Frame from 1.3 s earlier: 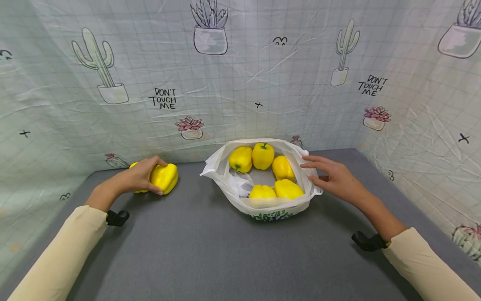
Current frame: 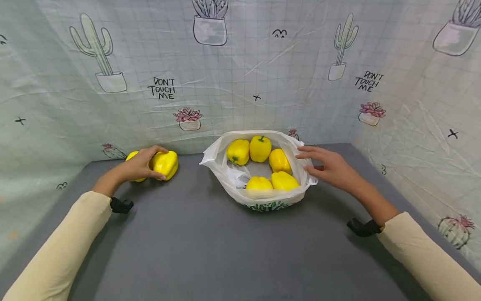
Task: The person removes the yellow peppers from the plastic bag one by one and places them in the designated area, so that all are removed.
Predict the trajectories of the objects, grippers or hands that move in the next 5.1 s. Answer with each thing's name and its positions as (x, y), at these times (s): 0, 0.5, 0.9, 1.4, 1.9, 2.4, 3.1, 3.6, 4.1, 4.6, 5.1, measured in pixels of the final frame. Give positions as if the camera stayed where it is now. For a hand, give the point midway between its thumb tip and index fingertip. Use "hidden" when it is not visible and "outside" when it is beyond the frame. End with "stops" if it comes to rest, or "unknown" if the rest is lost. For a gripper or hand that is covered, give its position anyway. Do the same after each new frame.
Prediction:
yellow bell pepper: (259, 186) (259, 186) (259, 186) (259, 186) (259, 186) (259, 186) (259, 186) (259, 186) (261, 187) (261, 187) (263, 172)
left hand: (165, 165) (164, 165) (167, 160) (187, 142) (219, 146) (238, 152) (256, 172) (265, 185) (264, 189) (263, 187) (267, 175)

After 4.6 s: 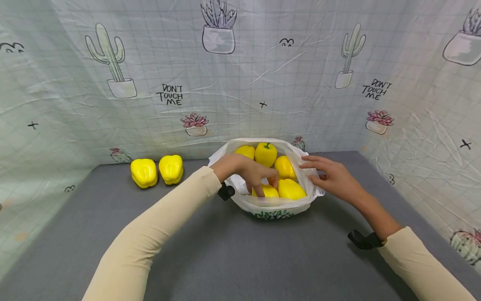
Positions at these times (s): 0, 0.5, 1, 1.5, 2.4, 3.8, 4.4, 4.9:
yellow bell pepper: (267, 193) (269, 178) (267, 165) (265, 159) (266, 155) (254, 148) (240, 149) (225, 150)
left hand: (269, 194) (273, 182) (274, 171) (271, 162) (269, 157) (258, 150) (244, 156) (228, 151)

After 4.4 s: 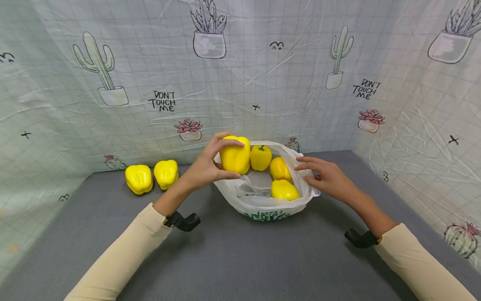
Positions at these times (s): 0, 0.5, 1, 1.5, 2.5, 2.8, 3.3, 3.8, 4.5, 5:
yellow bell pepper: (235, 155) (220, 157) (209, 157) (194, 155) (179, 153) (178, 154) (181, 156) stops
left hand: (239, 161) (223, 157) (210, 157) (195, 155) (180, 152) (179, 152) (180, 153) (182, 149) (183, 152) (184, 155)

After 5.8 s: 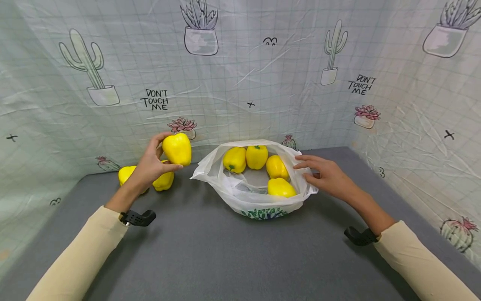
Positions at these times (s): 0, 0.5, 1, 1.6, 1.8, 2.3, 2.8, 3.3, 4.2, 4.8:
yellow bell pepper: (177, 150) (182, 159) (182, 165) (182, 171) (182, 172) (182, 171) (179, 171) (179, 172) (179, 169) (178, 166)
left hand: (176, 150) (180, 160) (181, 166) (183, 172) (182, 172) (181, 172) (180, 171) (180, 172) (179, 170) (180, 151)

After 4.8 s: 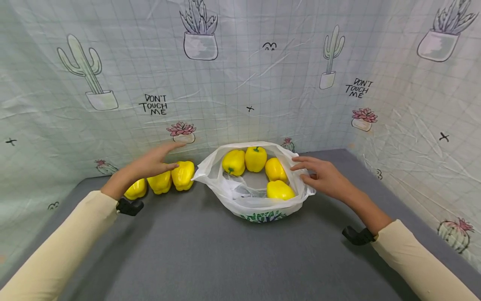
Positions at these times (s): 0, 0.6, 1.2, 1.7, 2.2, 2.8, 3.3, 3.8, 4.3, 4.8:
left hand: (180, 154) (220, 145) (263, 164) (271, 172) (275, 189) (280, 196) (284, 196) (283, 191) (273, 195) (276, 191)

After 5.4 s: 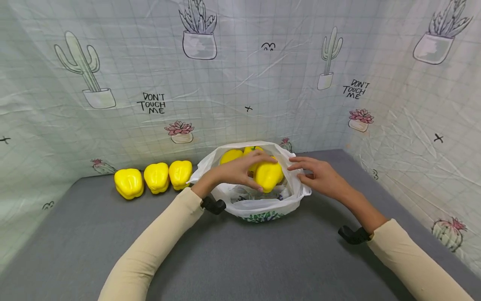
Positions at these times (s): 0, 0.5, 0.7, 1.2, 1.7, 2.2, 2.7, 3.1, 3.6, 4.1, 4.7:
yellow bell pepper: (268, 176) (260, 171) (255, 170) (242, 170) (229, 175) (207, 179) (182, 175) (174, 177) (165, 182) (154, 188) (146, 190)
left hand: (269, 177) (261, 172) (257, 171) (244, 171) (230, 177) (208, 181) (181, 177) (173, 179) (165, 184) (153, 189) (146, 193)

